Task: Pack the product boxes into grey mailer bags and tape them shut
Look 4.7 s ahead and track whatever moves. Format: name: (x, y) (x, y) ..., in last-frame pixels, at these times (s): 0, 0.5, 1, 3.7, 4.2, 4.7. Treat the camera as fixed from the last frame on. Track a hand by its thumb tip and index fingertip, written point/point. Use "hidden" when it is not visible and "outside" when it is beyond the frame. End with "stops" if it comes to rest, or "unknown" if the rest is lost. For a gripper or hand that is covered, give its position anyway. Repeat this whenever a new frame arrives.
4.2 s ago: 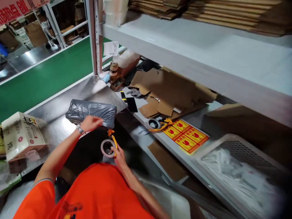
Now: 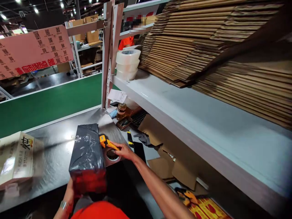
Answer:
box wrapped in grey mailer bag: hidden (84, 121) (79, 129) (76, 140) stops
yellow tape dispenser with tape roll: (110, 150) (105, 141) (101, 142) (109, 133) stops
white shipping label: (117, 96) (117, 96) (117, 96) (117, 96) (117, 96) (106, 111)
right hand: (115, 153)/(108, 144) (107, 141)/(104, 136) (104, 142)/(102, 139) (106, 138)/(104, 135) (118, 110)/(120, 108) (110, 109)/(112, 113)

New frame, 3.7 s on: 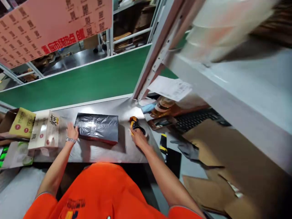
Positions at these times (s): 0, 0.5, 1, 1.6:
white shipping label: (170, 88) (170, 88) (143, 106) (84, 133)
left hand: (78, 125)/(75, 123) (108, 130)/(99, 120) (103, 145)/(102, 136) (89, 139)/(91, 140)
right hand: (132, 134)/(130, 129) (163, 106)/(166, 102) (150, 104)/(152, 109) (94, 142)/(90, 138)

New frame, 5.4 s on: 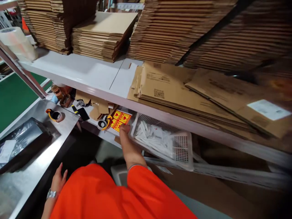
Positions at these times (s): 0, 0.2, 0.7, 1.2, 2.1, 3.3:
red and yellow fragile sticker sheet: (120, 120) (124, 119) (88, 148) (63, 152) (47, 152) outside
single red and yellow fragile sticker: hidden hidden hidden hidden (35, 137) (31, 131)
left hand: (65, 169)/(63, 163) (66, 160)/(65, 153) (73, 142)/(74, 144) (35, 159)/(41, 162) (11, 156)/(19, 167) outside
right hand: (123, 119)/(123, 120) (129, 123)/(130, 121) (83, 145)/(81, 137) (45, 152)/(47, 149) (34, 133)/(39, 133) (28, 136)/(29, 128)

